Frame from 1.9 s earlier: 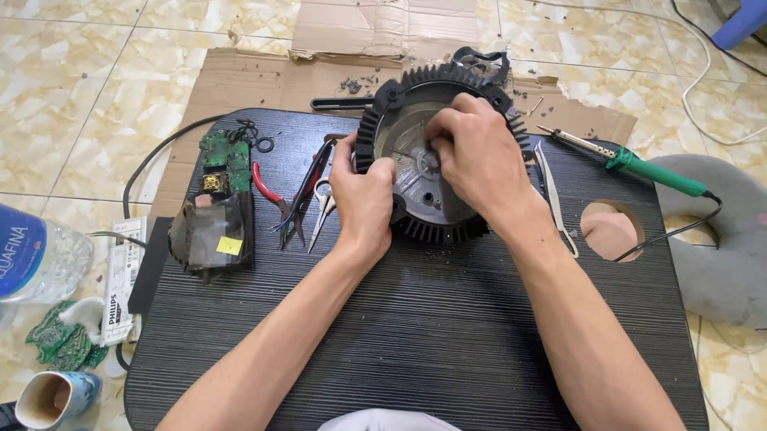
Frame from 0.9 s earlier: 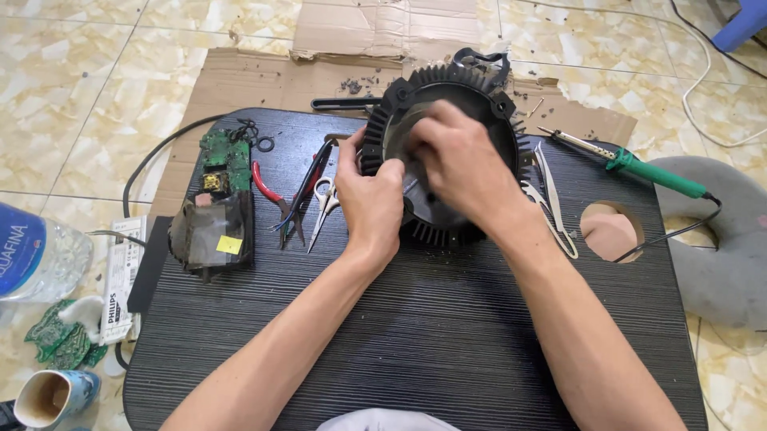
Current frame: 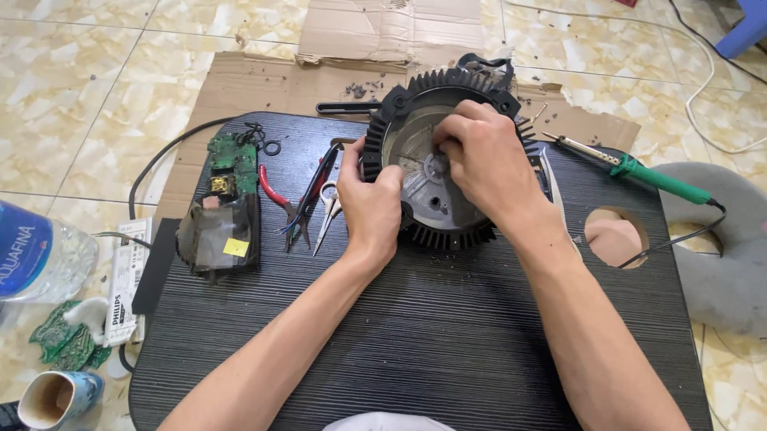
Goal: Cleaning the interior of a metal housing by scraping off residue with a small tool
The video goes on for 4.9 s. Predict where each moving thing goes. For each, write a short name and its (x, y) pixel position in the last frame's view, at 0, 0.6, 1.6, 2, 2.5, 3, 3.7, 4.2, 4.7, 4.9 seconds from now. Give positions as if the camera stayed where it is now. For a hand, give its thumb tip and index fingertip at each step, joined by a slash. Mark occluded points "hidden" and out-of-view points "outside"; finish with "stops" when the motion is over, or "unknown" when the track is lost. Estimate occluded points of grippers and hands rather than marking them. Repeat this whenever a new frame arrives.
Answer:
round black finned metal housing: (448, 159) (449, 160) (463, 170) (452, 169) (460, 166) (455, 164) (452, 163) stops
small dark abrasive scrap: (439, 150) hidden (437, 171) (441, 158) (447, 156) hidden hidden hidden hidden (432, 153)
left hand: (395, 178)/(381, 137) (396, 177)/(376, 137) (417, 143)/(386, 132) (396, 183)/(385, 143) (398, 187)/(379, 142) (399, 190)/(374, 148) (399, 191)/(371, 149) (398, 189)/(369, 150) (396, 191)/(364, 152) (401, 193)/(367, 157)
right hand: (445, 142)/(439, 145) (432, 153)/(424, 152) (445, 167)/(442, 168) (447, 150)/(446, 156) (455, 155)/(453, 155) (431, 155)/(427, 157) (441, 151)/(437, 154) (423, 162)/(416, 162) (422, 160)/(416, 158) (440, 150)/(443, 138)

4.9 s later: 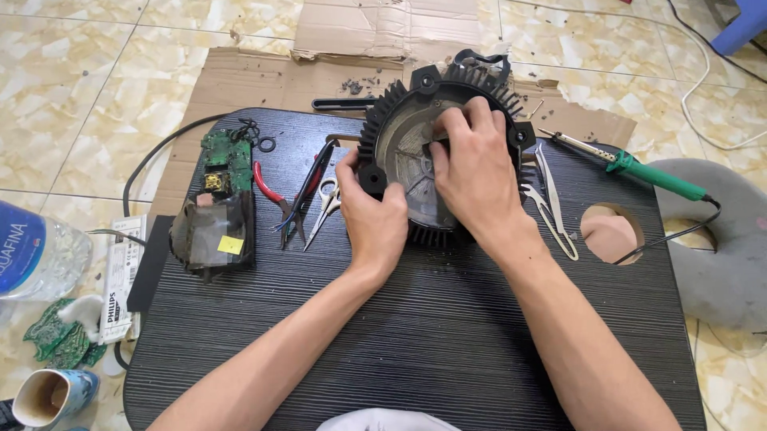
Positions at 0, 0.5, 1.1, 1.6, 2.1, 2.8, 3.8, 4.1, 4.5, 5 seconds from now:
small dark abrasive scrap: (429, 148) (445, 161) (440, 151) (434, 149) (428, 147) (433, 150) (430, 163) hidden hidden hidden
left hand: (398, 189)/(363, 152) (412, 147)/(402, 131) (389, 175)/(365, 148) (391, 184)/(366, 154) (389, 185)/(363, 157) (391, 187)/(366, 157) (389, 186)/(364, 157) (390, 185)/(364, 156) (391, 182)/(368, 153) (395, 151)/(376, 110)
right hand: (437, 145)/(440, 134) (458, 158)/(452, 152) (450, 146)/(443, 146) (428, 142)/(422, 144) (438, 138)/(429, 140) (440, 145)/(436, 145) (441, 160)/(441, 158) (435, 156)/(430, 159) (428, 163)/(418, 171) (449, 145)/(442, 148)

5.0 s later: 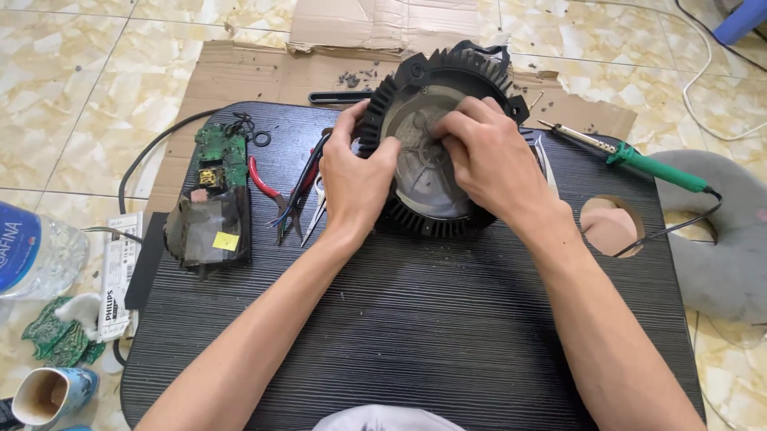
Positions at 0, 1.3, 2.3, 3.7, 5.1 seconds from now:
round black finned metal housing: (441, 144) (459, 155) (449, 158) (453, 159) (444, 150)
metal tweezers: (548, 175) (548, 175) hidden hidden (557, 138)
small dark abrasive scrap: hidden hidden (446, 157) (433, 169) hidden
left hand: (390, 143)/(371, 102) (430, 161)/(391, 119) (408, 175)/(401, 129) (406, 177)/(398, 131) (402, 178)/(382, 126)
right hand: (446, 137)/(439, 140) (441, 160)/(438, 164) (463, 150)/(457, 149) (450, 163)/(440, 169) (567, 149)/(568, 142)

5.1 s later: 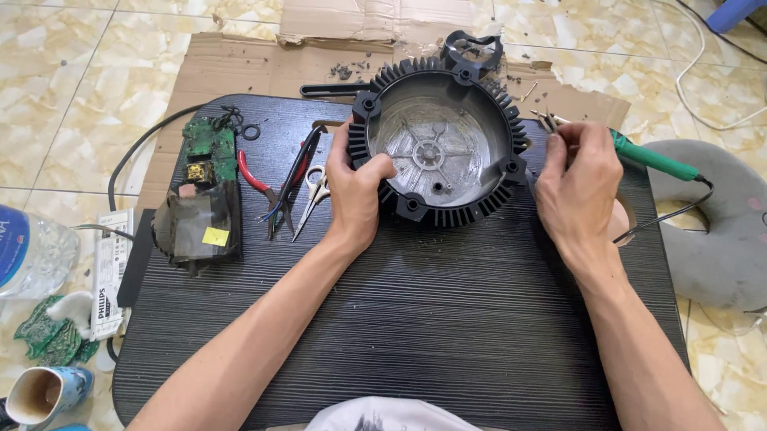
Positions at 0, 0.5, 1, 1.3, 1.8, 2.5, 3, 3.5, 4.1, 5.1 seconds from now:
metal tweezers: (550, 129) (454, 158) (443, 159) (469, 155) (491, 179) (482, 174) (485, 170) (484, 172) (482, 171) (483, 160)
left hand: (393, 171)/(373, 119) (406, 158)/(364, 107) (434, 166)/(392, 127) (430, 165)/(385, 127) (420, 127)/(382, 121) (395, 157)/(363, 120) (395, 161)/(363, 131) (396, 170)/(362, 130) (399, 177)/(362, 135) (401, 180)/(362, 138)
right hand: (559, 140)/(561, 134) (451, 156)/(447, 153) (445, 155)/(430, 133) (488, 160)/(444, 135) (460, 163)/(454, 153) (457, 176)/(453, 163) (453, 167)/(451, 155) (451, 169)/(450, 163) (450, 170)/(452, 163) (451, 160)/(451, 150)

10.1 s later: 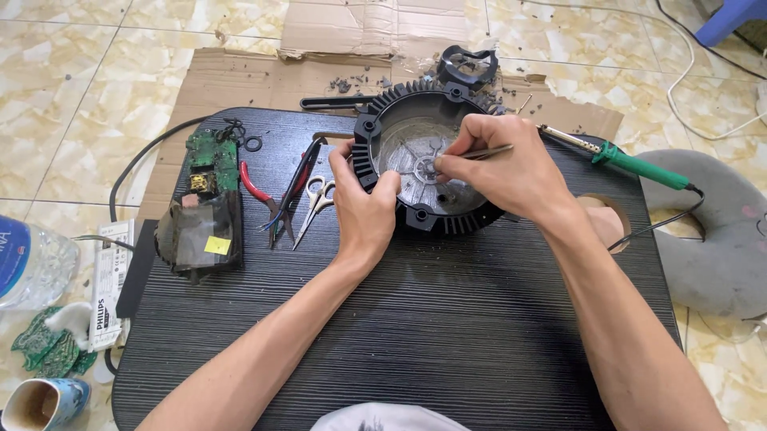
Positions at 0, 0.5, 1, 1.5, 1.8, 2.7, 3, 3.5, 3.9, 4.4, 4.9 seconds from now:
metal tweezers: (475, 156) (480, 168) (481, 161) (482, 155) (483, 153) (480, 152) (483, 146) (489, 151) (488, 167) (487, 153) (493, 154)
left hand: (393, 184)/(362, 145) (394, 183)/(360, 143) (393, 183)/(362, 145) (393, 181)/(360, 141) (393, 183)/(360, 143) (394, 182)/(360, 142) (396, 184)/(363, 143) (393, 172)/(380, 131) (412, 170)/(377, 134) (404, 181)/(366, 124) (410, 185)/(370, 118)
right hand: (439, 169)/(443, 166) (448, 177)/(449, 165) (444, 175)/(448, 165) (445, 167)/(448, 158) (441, 164)/(447, 157) (444, 163)/(448, 156) (450, 156)/(455, 155) (461, 161)/(460, 144) (453, 178)/(458, 164) (449, 169)/(457, 156) (450, 162)/(456, 152)

